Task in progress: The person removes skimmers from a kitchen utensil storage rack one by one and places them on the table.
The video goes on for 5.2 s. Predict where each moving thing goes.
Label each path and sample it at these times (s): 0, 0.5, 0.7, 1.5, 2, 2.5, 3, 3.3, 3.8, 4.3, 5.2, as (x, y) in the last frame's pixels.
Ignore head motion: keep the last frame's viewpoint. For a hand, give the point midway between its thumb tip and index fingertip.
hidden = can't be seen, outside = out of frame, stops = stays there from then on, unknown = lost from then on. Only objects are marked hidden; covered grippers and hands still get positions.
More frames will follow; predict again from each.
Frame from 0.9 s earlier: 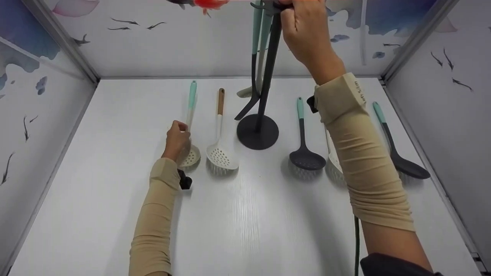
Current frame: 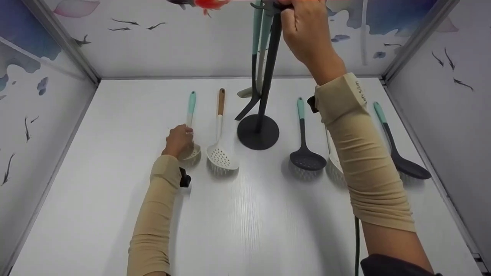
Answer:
black skimmer with mint handle: (254, 65) (254, 65) (254, 65) (249, 68) (227, 71) (191, 77) (158, 95) (149, 104) (151, 121) (159, 130) (159, 131)
left hand: (198, 132) (240, 93) (252, 85) (253, 90) (234, 88) (198, 92) (166, 104) (155, 114) (154, 129) (166, 136) (246, 81)

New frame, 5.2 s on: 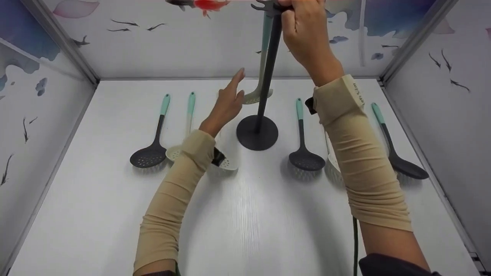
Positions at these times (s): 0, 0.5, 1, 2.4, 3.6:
cream skimmer with mint handle: (263, 57) (261, 57) (256, 61) (184, 70) (119, 132)
left hand: (245, 82) (260, 77) (257, 83) (191, 86) (121, 133)

